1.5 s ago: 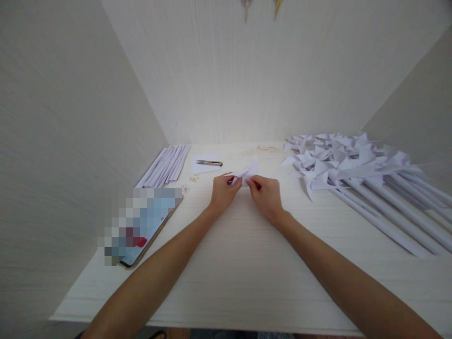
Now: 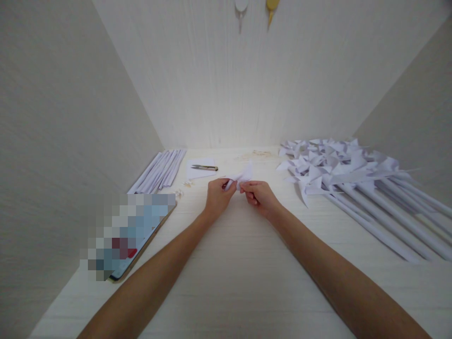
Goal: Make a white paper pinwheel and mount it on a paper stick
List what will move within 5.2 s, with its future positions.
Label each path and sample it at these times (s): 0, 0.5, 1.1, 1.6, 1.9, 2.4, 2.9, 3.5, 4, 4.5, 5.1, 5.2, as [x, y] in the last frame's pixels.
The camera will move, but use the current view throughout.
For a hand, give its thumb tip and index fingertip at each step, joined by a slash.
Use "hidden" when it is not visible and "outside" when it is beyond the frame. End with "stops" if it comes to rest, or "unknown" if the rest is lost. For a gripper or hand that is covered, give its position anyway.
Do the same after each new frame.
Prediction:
left hand: [235, 182]/[233, 192] [236, 181]/[233, 190] [236, 181]/[232, 192] [235, 182]/[233, 192] [236, 182]/[234, 191] [236, 181]/[232, 191] [236, 182]/[236, 191] [236, 183]/[237, 190] [237, 184]/[239, 184] [237, 182]/[237, 190] stops

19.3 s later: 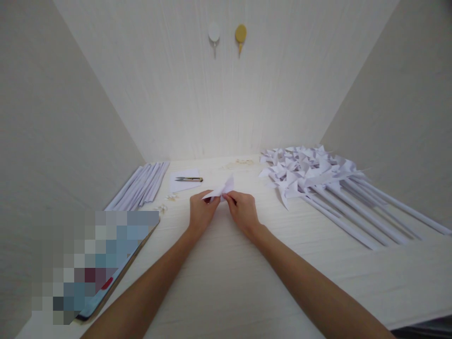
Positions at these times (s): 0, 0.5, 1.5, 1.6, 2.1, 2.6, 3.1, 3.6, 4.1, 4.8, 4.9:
left hand: [219, 196]/[221, 197] [217, 195]/[221, 199] [219, 194]/[221, 200] [218, 194]/[220, 201] [218, 193]/[217, 203] [218, 193]/[215, 205] [218, 194]/[217, 204] [218, 193]/[220, 200] [219, 193]/[224, 197] [219, 194]/[222, 201] [220, 195]/[220, 202]

